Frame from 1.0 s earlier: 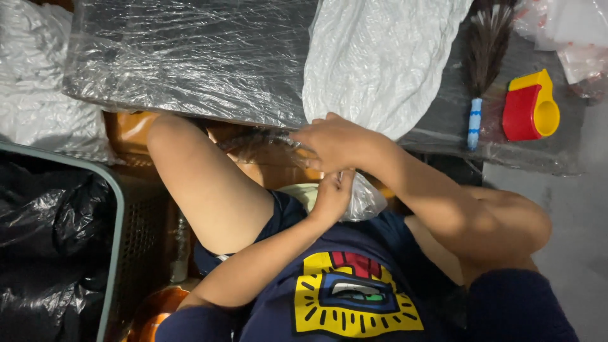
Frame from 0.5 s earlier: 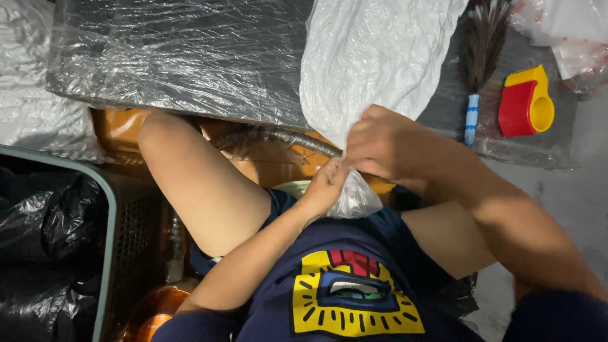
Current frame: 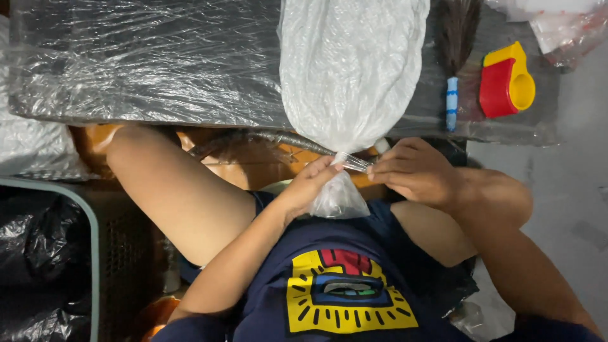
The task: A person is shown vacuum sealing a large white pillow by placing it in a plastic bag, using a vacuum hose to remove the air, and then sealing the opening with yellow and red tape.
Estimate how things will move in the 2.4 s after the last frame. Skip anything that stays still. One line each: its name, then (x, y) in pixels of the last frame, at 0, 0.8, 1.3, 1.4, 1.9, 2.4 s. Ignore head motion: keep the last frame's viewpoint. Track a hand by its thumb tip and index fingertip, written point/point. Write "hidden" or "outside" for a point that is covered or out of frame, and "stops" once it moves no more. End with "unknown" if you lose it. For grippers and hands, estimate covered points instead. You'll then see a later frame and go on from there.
strip of clear tape: (357, 164) (372, 169) (359, 167) (359, 167) (361, 170) (361, 171)
left hand: (338, 167)/(343, 166) (347, 166)/(347, 168) (350, 172)/(348, 169) stops
right hand: (378, 178)/(370, 181) (393, 176)/(401, 151) (375, 170)/(370, 168) (373, 170)/(369, 168) (373, 175)/(375, 173) (378, 177)/(374, 170)

